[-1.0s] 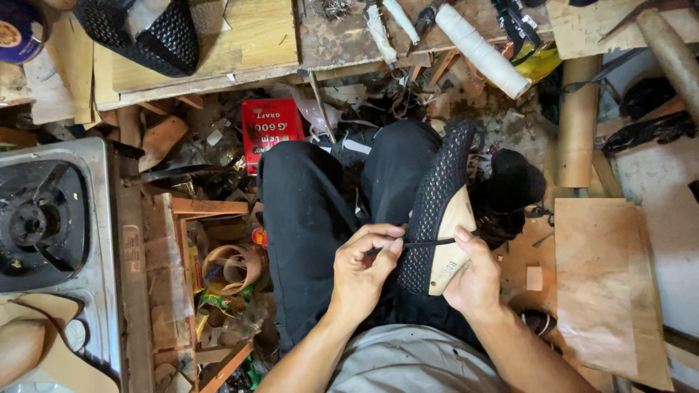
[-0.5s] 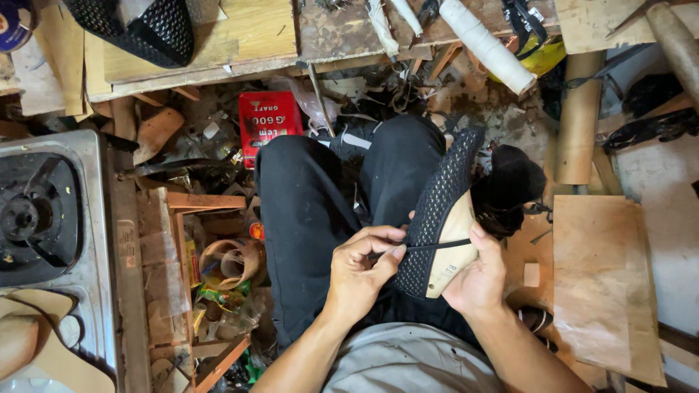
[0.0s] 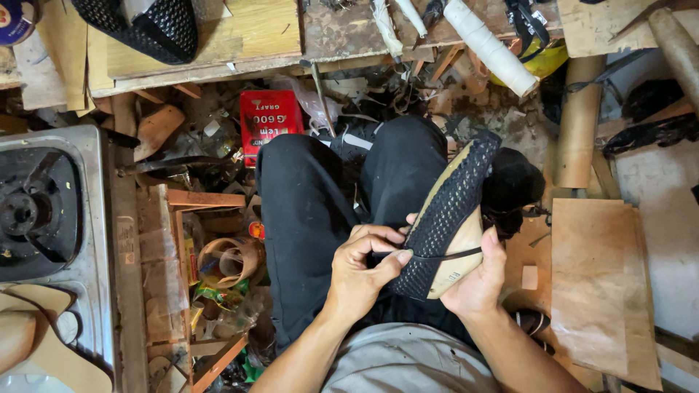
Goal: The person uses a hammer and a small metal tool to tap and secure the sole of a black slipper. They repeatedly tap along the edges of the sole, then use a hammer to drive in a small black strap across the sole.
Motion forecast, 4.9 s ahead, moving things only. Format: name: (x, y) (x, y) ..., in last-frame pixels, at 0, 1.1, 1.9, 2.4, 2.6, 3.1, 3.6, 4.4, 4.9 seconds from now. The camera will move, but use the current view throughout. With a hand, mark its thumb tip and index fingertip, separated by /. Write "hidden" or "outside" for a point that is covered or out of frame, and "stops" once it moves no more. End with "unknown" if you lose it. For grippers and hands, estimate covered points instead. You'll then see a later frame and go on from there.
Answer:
black mesh slipper on wooden last: (448, 218) (437, 214) (389, 199) (401, 197) (415, 197) (363, 185) (372, 178) (376, 179) (369, 185)
hammer with white wrapped handle: (484, 42) (484, 42) (484, 42) (484, 42) (484, 42) (484, 42) (463, 63) (465, 260) (431, 208)
left hand: (404, 256)/(398, 256) (388, 265)/(371, 213) (341, 245)/(316, 173) (345, 242)/(319, 175) (345, 245)/(322, 181) (330, 222)/(307, 166) (339, 213)/(320, 168) (344, 213)/(302, 140) (342, 220)/(318, 163)
right hand: (496, 230)/(434, 205) (458, 239)/(447, 215) (337, 237)/(333, 231) (332, 227)/(329, 223) (334, 224)/(342, 209) (380, 112)/(393, 98) (454, 90)/(473, 49) (396, 260)/(391, 256) (408, 230)/(417, 205)

